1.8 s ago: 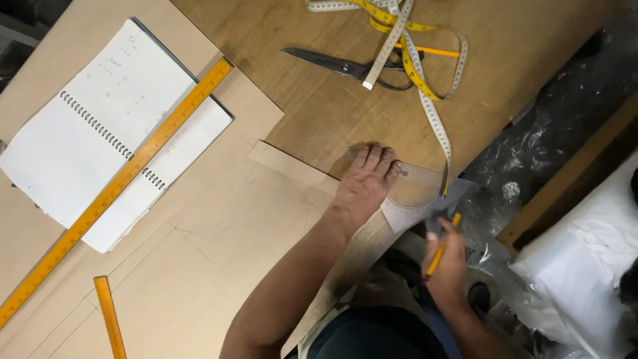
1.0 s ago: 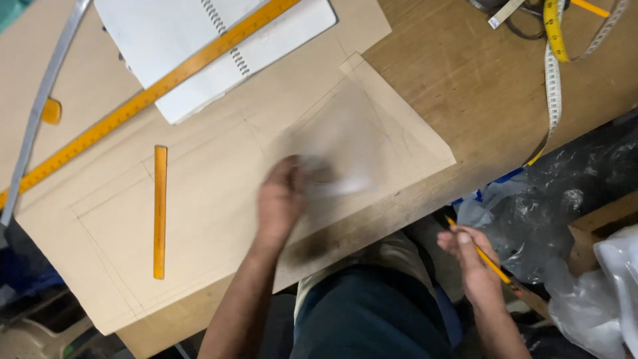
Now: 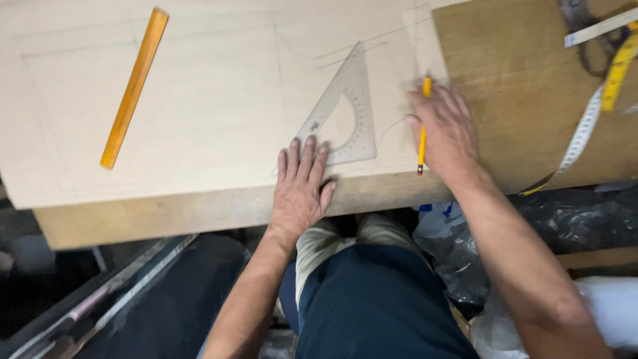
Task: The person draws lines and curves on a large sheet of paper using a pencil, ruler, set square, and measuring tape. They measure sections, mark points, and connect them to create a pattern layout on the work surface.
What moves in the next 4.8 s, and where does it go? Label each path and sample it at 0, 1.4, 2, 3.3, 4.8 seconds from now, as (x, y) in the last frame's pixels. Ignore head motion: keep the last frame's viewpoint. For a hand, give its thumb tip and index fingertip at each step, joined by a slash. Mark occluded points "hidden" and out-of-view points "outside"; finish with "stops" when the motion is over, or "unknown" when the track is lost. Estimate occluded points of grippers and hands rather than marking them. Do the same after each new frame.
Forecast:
clear plastic set square: (341, 120) (297, 125) (297, 125) (297, 125) (316, 128)
yellow pencil with red eraser: (424, 124) (417, 167) (398, 71) (411, 169) (415, 145)
yellow and white measuring tape: (615, 75) (605, 64) (577, 56) (528, 52) (545, 70)
left hand: (338, 184)/(327, 148) (405, 195)/(405, 172) (395, 126)/(399, 102) (377, 156)/(366, 160) (327, 150)/(296, 122)
right hand: (412, 120)/(411, 97) (425, 180)/(425, 194) (392, 110)/(382, 109) (413, 180)/(425, 154) (423, 158)/(423, 140)

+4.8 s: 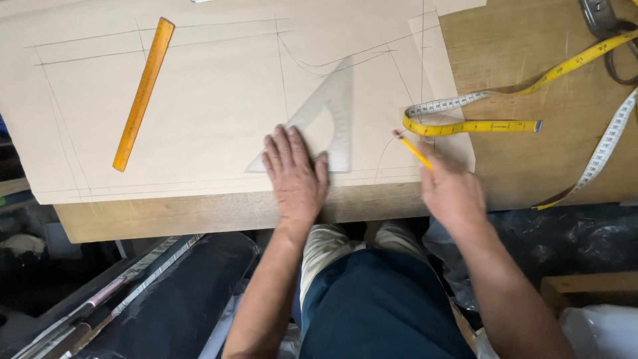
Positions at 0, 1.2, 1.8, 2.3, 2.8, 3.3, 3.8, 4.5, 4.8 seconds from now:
clear plastic set square: (315, 132) (344, 127) (343, 127) (346, 128) (347, 127) (343, 131) stops
yellow pencil with red eraser: (417, 153) (375, 137) (375, 138) (378, 138) (379, 138) (374, 140) (383, 140) (421, 112) (406, 101)
left hand: (326, 155)/(293, 127) (346, 179)/(328, 151) (344, 180)/(328, 152) (340, 183)/(323, 156) (339, 182)/(323, 157) (342, 180)/(326, 151) (367, 142)/(360, 103) (374, 151)/(360, 105) (374, 153)/(359, 104)
right hand: (424, 167)/(425, 147) (379, 149)/(374, 116) (378, 151)/(373, 117) (377, 152)/(379, 117) (380, 154)/(381, 117) (376, 153)/(374, 119) (377, 151)/(371, 115) (403, 102)/(394, 84) (392, 94)/(386, 70)

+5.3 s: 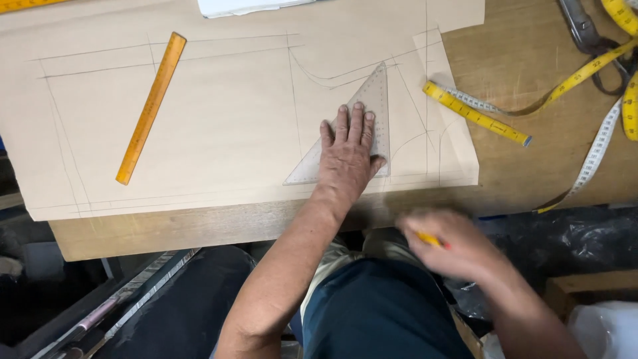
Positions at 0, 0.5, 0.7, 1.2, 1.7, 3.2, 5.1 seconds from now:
clear plastic set square: (353, 142) (352, 138) (344, 119) (299, 158) (350, 108) (351, 109) (225, 133)
yellow pencil with red eraser: (431, 239) (436, 190) (428, 156) (486, 138) (430, 94) (417, 86) hidden
left hand: (384, 160)/(370, 116) (383, 158)/(369, 111) (376, 139)/(360, 87) (340, 169)/(312, 126) (384, 126)/(373, 77) (384, 125)/(372, 76) (61, 57)/(49, 41)
right hand: (409, 224)/(404, 217) (422, 184)/(412, 161) (418, 146)/(407, 127) (475, 115)/(470, 89) (419, 86)/(407, 67) (406, 84)/(398, 67) unknown

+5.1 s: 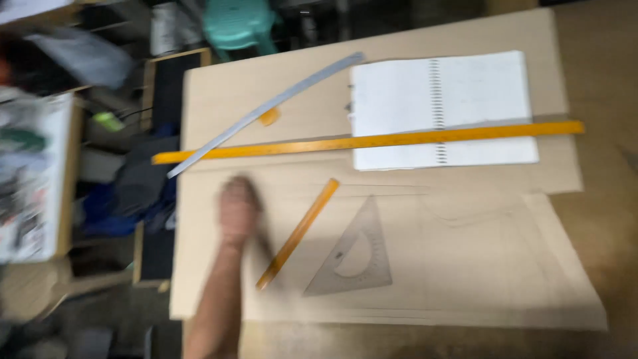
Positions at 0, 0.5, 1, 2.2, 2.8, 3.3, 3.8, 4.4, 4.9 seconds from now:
yellow pencil with red eraser: hidden (569, 333) (543, 328) outside outside (566, 275) (557, 254) (545, 242) (595, 247)
curved metal ruler: (259, 110) (271, 101) (364, 188) (502, 269) (594, 285) (592, 242) stops
short orange wooden ruler: (298, 234) (298, 234) (298, 234) (298, 234) (363, 232) (447, 219) stops
left hand: (247, 194)/(244, 183) (210, 156)/(204, 159) (296, 290)/(301, 281) (404, 266)/(407, 252) (364, 245)/(371, 228) (451, 220)/(458, 209) stops

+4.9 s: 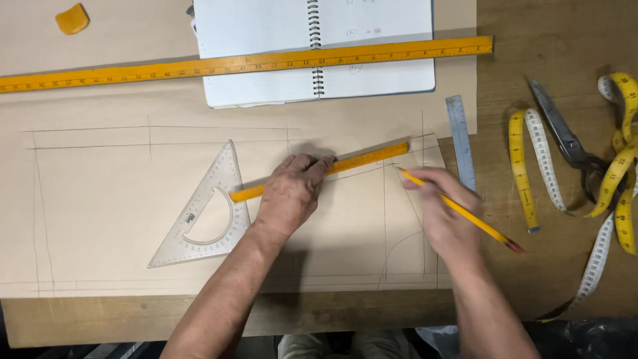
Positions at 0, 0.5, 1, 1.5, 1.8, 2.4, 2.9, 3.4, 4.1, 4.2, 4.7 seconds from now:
yellow pencil with red eraser: (461, 209) (489, 332) outside outside outside outside (413, 333) (422, 272) (408, 222) (432, 324) outside
curved metal ruler: (465, 165) (474, 244) (471, 271) (381, 300) (383, 297) (383, 300) (383, 293) (382, 293) (379, 288) (377, 294) (379, 310)
short orange wooden ruler: (321, 172) (125, 230) (122, 246) stops
left hand: (318, 173)/(330, 160) (113, 246)/(108, 233) (310, 297)/(316, 266) (377, 257)/(374, 211) (379, 254)/(376, 205) (382, 261)/(376, 207) (383, 262)/(374, 205) (383, 262)/(375, 204) (382, 260)/(375, 204) (381, 260)/(374, 202) (361, 302)/(359, 248)
right hand: (425, 188)/(410, 177) (473, 316)/(501, 310) outside outside outside/(381, 358) outside/(418, 335) (402, 304)/(397, 280) (409, 254)/(401, 231) (391, 218)/(386, 204) (408, 308)/(404, 322) outside

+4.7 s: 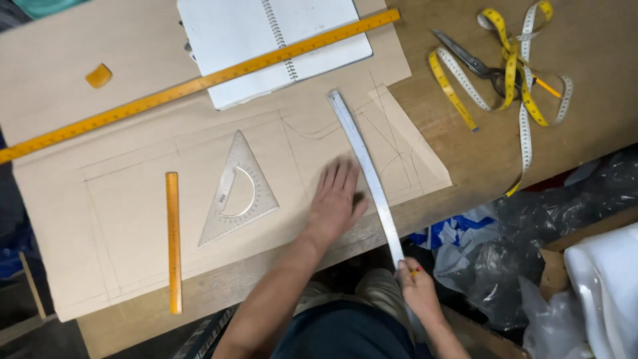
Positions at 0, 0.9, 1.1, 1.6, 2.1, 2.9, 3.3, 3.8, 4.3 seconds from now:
clear plastic set square: (239, 194) (239, 194) (239, 194) (239, 194) (286, 171) (296, 157) stops
yellow pencil with red eraser: (414, 272) (489, 132) (465, 133) (342, 194) (283, 189) (225, 164) (240, 157) (251, 155) (250, 149)
curved metal ruler: (385, 211) (460, 111) stops
left hand: (368, 202)/(354, 166) (301, 279)/(295, 259) (296, 276)/(288, 257) (196, 251)/(174, 236) (278, 221)/(271, 203) (227, 153)/(241, 151) (246, 149)/(251, 143) (252, 151)/(258, 145) (249, 150)/(254, 138)
right hand: (405, 265)/(398, 270) (485, 134)/(493, 149) (461, 140)/(463, 144) (332, 199)/(334, 194) (260, 186)/(265, 181) (271, 157)/(288, 113) (276, 157)/(290, 111) stops

